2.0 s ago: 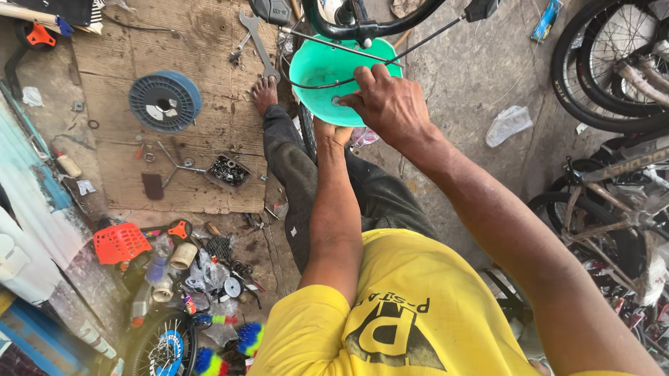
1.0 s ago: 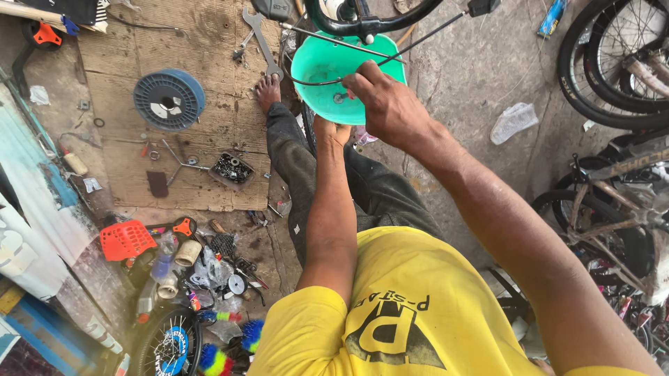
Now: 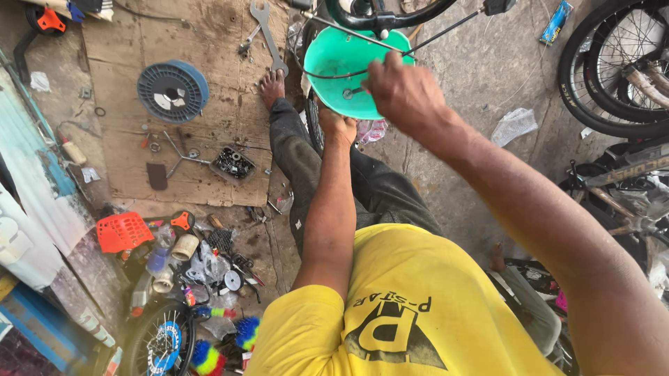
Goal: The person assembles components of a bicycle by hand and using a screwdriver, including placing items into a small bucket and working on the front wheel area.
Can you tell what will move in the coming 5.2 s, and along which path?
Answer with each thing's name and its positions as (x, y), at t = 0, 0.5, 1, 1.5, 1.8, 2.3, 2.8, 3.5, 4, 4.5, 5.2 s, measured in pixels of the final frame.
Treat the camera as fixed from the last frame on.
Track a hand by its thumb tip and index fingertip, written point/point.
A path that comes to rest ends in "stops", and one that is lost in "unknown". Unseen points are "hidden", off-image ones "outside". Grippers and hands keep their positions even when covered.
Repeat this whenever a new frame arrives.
red-handled screwdriver: (362, 89) (356, 92) (359, 90) (360, 90) (362, 95) (369, 92) (372, 90) (375, 90) (364, 86) (372, 90) (376, 92)
green plastic bicycle basket: (355, 72) (355, 74) (356, 74) (354, 72) (362, 75) (371, 75) (365, 78) (366, 74) stops
right hand: (368, 88)/(383, 78) (360, 86)/(368, 70) (359, 89)/(371, 64) (359, 93)/(378, 81) (384, 109)/(384, 100) (380, 106)/(381, 96) (385, 101)/(383, 92) (389, 100)/(398, 93) (379, 92)/(374, 80) (381, 90)/(380, 74) (385, 99)/(388, 86)

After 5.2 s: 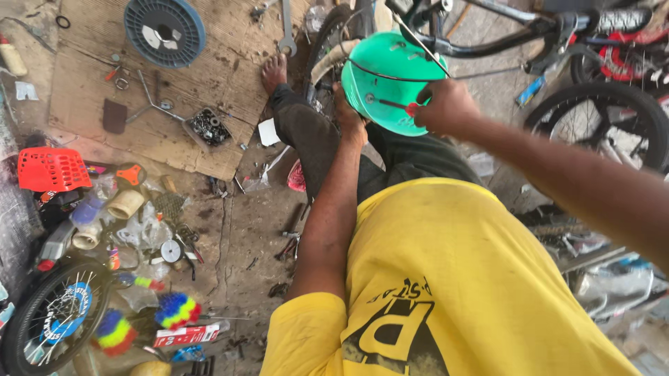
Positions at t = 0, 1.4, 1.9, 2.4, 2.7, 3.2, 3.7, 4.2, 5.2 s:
red-handled screwdriver: (410, 109) (461, 133) (485, 115) (438, 120) (430, 121) (426, 113) (410, 111) (410, 103) (415, 104)
left hand: (335, 88)/(355, 83) (369, 74)/(348, 82) (371, 119)/(372, 129) (331, 98)/(351, 123) (328, 102)/(347, 113) (335, 91)/(359, 81) (339, 93)/(360, 78) (341, 91)/(361, 80) (372, 99)/(376, 93)
right hand: (418, 119)/(421, 106) (476, 151)/(469, 131) (490, 136)/(494, 115) (448, 129)/(447, 120) (438, 134)/(438, 121) (440, 122)/(439, 116) (427, 125)/(428, 114) (418, 105)/(423, 108) (425, 107)/(425, 108)

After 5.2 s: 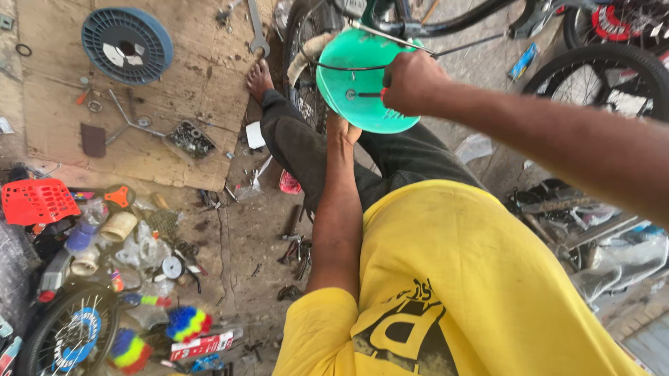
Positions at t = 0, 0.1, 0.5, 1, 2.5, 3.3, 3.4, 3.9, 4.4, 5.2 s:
red-handled screwdriver: (383, 95) (375, 93) (379, 85) (387, 96) (375, 99) (380, 99) (379, 105) (393, 95) (400, 100) (398, 105)
left hand: (347, 92)/(351, 86) (345, 93)/(348, 84) (348, 88)/(348, 81) (347, 94)/(349, 85) (348, 93)/(348, 84) (316, 93)/(336, 84) stops
right hand: (393, 98)/(395, 99) (395, 102)/(400, 94) (401, 105)/(392, 89) (409, 112)/(413, 107) (394, 117)/(395, 102) (398, 118)/(395, 104) (397, 120)/(399, 112) (401, 106)/(404, 102) (401, 100)/(409, 89) (393, 108)/(403, 107)

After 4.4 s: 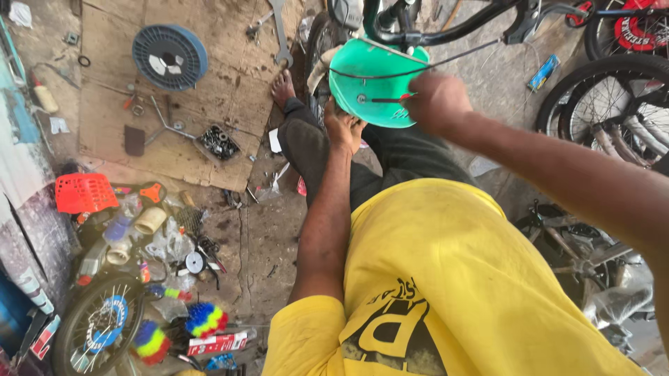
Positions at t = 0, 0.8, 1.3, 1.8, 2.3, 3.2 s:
red-handled screwdriver: (402, 100) (402, 106) (388, 104) (397, 101) (397, 100) (389, 109)
left hand: (327, 98)/(347, 88) (328, 96)/(349, 93) (329, 83)/(330, 76) (323, 97)/(341, 102) (323, 94)/(349, 93) (326, 94)/(347, 88)
right hand: (404, 100)/(411, 91) (397, 109)/(408, 108) (404, 115)/(401, 102) (414, 111)/(411, 103) (416, 109)/(411, 100) (389, 112)/(398, 112)

